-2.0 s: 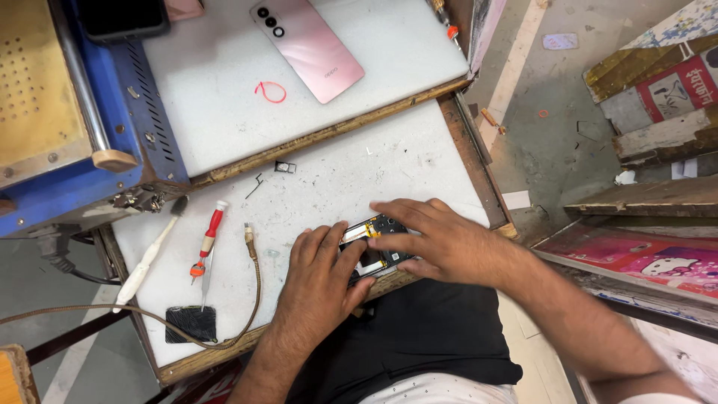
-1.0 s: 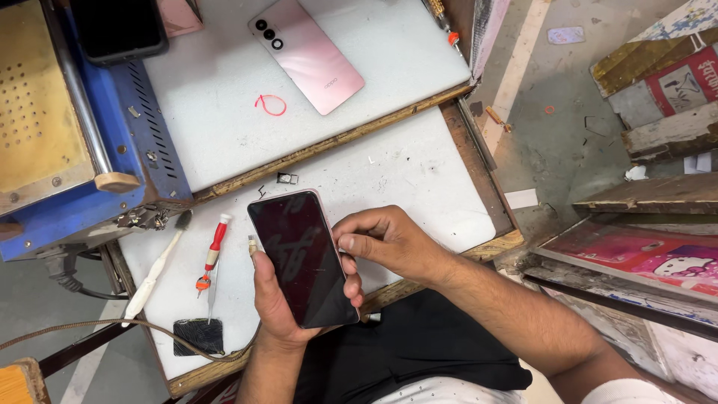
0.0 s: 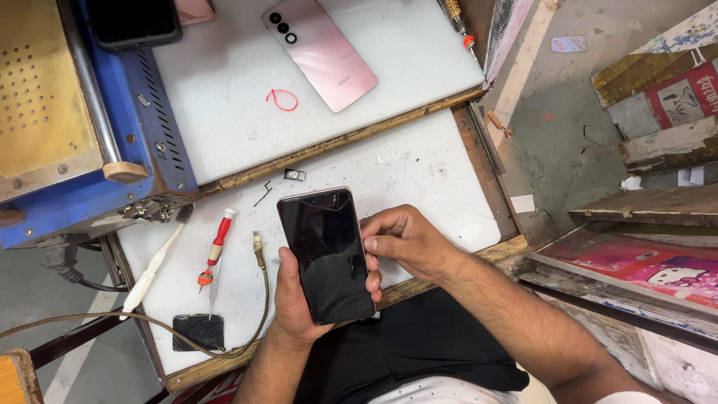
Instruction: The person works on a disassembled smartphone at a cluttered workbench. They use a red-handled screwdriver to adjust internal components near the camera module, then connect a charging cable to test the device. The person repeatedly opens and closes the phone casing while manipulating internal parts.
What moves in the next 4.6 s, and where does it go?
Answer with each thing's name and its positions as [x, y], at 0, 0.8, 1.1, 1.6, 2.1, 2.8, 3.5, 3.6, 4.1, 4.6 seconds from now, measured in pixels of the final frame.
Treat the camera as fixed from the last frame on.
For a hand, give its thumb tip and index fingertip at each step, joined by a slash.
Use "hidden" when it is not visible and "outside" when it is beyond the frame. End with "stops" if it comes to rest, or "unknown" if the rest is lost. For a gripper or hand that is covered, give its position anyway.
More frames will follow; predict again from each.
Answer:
smartphone with back cover removed: [326, 257] [330, 257] [329, 257] [330, 260] [331, 261] [331, 263] [353, 237] [353, 236] [353, 205] [360, 197]
brown braided charging cable: [175, 332] [175, 332] [175, 332] [175, 332] [175, 332] [175, 332] [175, 332] [175, 332] [173, 331] [184, 317]
left hand: [278, 250]/[360, 242] [287, 247]/[364, 242] [284, 247]/[363, 241] [283, 249]/[363, 244] [289, 251]/[366, 252] [284, 250]/[365, 249] [311, 245]/[313, 220] [277, 241]/[254, 233] [310, 291]/[297, 273] [338, 289]/[324, 273]
right hand: [366, 240]/[364, 250] [368, 243]/[372, 254] [369, 244]/[367, 252] [371, 246]/[372, 257] [370, 248]/[374, 259] [374, 245]/[376, 259] [365, 238]/[355, 233] [366, 228]/[355, 224] [359, 230]/[352, 191] [357, 232]/[360, 184]

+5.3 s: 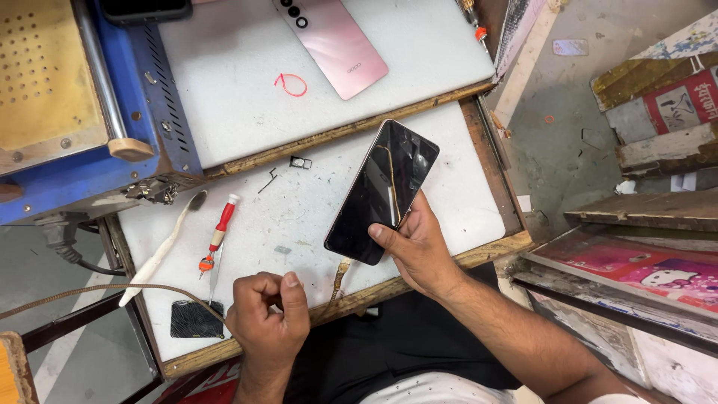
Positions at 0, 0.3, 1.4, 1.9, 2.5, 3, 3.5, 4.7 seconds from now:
smartphone with back cover removed: [381, 192] [380, 192] [384, 190] [385, 190] [384, 191] [387, 187] [379, 205] [321, 199]
brown braided charging cable: [193, 297] [193, 297] [193, 299] [194, 298] [195, 298] [195, 299] [188, 298] [174, 312]
left hand: [289, 273]/[277, 286] [296, 270]/[293, 288] [351, 262]/[337, 259] [350, 262]/[336, 256] [351, 263]/[335, 255] [357, 259]/[341, 254] [349, 258]/[340, 244] [294, 253]/[291, 234]
right hand: [374, 227]/[383, 182] [372, 228]/[381, 181] [376, 227]/[386, 181] [377, 228]/[388, 183] [377, 227]/[388, 182] [377, 225]/[384, 184] [375, 239]/[370, 198] [370, 247]/[359, 191]

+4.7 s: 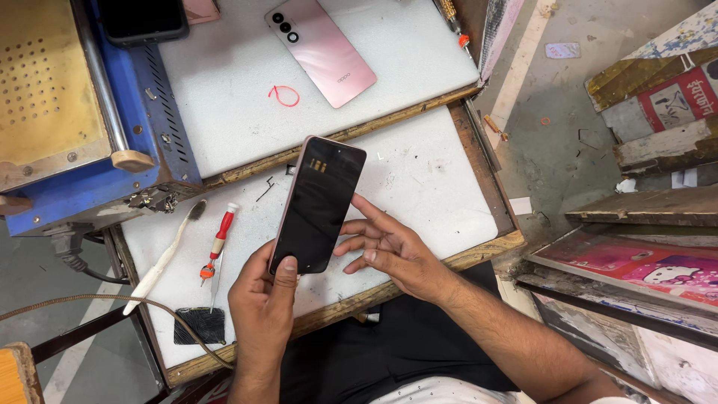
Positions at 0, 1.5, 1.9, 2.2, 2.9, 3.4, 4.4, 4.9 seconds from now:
smartphone with back cover removed: [317, 205] [322, 223] [356, 237] [357, 235] [351, 234] [359, 246] [355, 249] [355, 239]
brown braided charging cable: [177, 318] [163, 318] [159, 332] [151, 335] [148, 335] [155, 337] stops
left hand: [292, 258]/[289, 240] [291, 268]/[284, 249] [310, 276]/[315, 259] [314, 275]/[319, 258] [307, 261]/[304, 244] [324, 293]/[327, 273] [325, 291]/[326, 274] [315, 275]/[316, 253]
right hand: [366, 251]/[354, 197] [371, 247]/[359, 202] [399, 239]/[395, 194] [400, 237]/[390, 197] [398, 226]/[391, 201] [413, 245]/[399, 229] [389, 238]/[376, 225] [388, 233]/[375, 212]

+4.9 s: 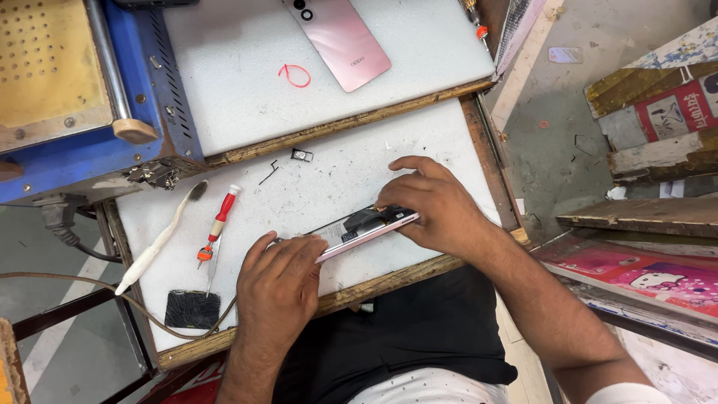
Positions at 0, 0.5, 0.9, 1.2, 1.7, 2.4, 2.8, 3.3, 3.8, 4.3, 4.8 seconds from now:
smartphone with back cover removed: [359, 230] [355, 208] [355, 222] [360, 234] [360, 235] [358, 234] [360, 231] [362, 228] stops
brown braided charging cable: [155, 321] [157, 322] [153, 323] [157, 329] [171, 334] stops
red-handled screwdriver: [218, 226] [218, 226] [218, 226] [218, 226] [226, 216] [228, 227] [346, 201] [366, 194] hidden hidden hidden
left hand: [317, 264]/[320, 242] [311, 235]/[306, 219] [316, 257]/[321, 240] [329, 278]/[331, 259] [237, 229]/[215, 208] [240, 224]/[201, 215] [356, 205]/[332, 188] [378, 199]/[360, 182] [382, 205]/[385, 174] [383, 201]/[377, 176] [373, 202]/[383, 167]
right hand: [394, 225]/[382, 203] [401, 203]/[398, 175] [408, 214]/[405, 201] [414, 246]/[408, 228] [386, 270]/[386, 237] [372, 294]/[372, 243] unknown

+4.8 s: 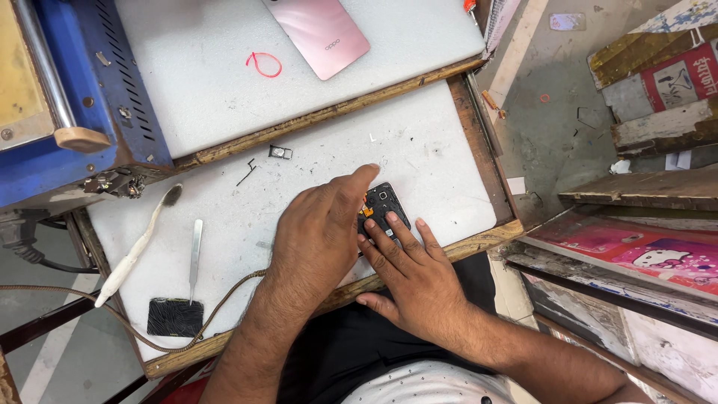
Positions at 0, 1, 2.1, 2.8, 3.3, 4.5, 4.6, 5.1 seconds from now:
smartphone with back cover removed: [355, 226] [356, 232] [355, 235] [357, 230] [349, 234] [350, 248] stops
red-handled screwdriver: hidden hidden hidden hidden [364, 202] [334, 207] stops
left hand: [359, 202]/[365, 165] [369, 205]/[367, 178] [369, 208]/[363, 179] [364, 213]/[369, 182] [363, 200]/[367, 165] [352, 209]/[329, 182] [352, 210]/[330, 182] [345, 211]/[318, 184]
right hand: [360, 301]/[364, 242] [360, 303]/[364, 243] [363, 306]/[363, 247] [365, 302]/[366, 246] [364, 301]/[363, 244] [379, 227]/[377, 209] [373, 220]/[370, 203] [369, 219]/[369, 205]

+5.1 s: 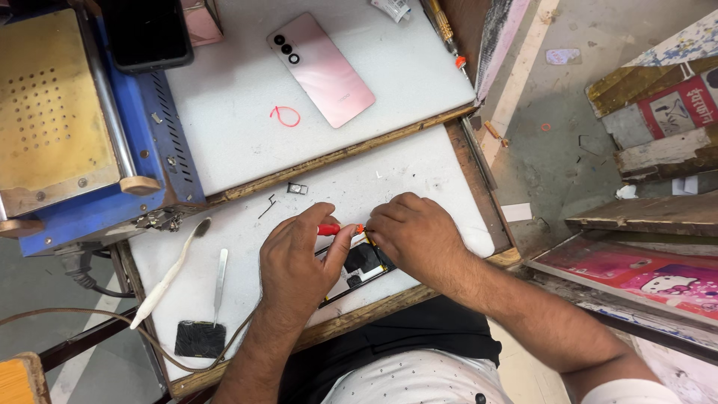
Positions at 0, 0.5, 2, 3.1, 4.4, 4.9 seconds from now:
smartphone with back cover removed: [353, 265] [351, 270] [352, 258] [357, 251] stops
red-handled screwdriver: [338, 229] [328, 241] [342, 242] hidden hidden hidden
left hand: [353, 231]/[328, 207] [343, 242]/[315, 218] [359, 246]/[333, 221] [381, 249]/[381, 235] [377, 250]/[395, 233] [376, 251]/[385, 228]
right hand: [375, 239]/[375, 225] [389, 242]/[378, 224] [376, 198]/[378, 188] [403, 229]/[387, 217] [397, 248]/[391, 235] [392, 252]/[387, 236]

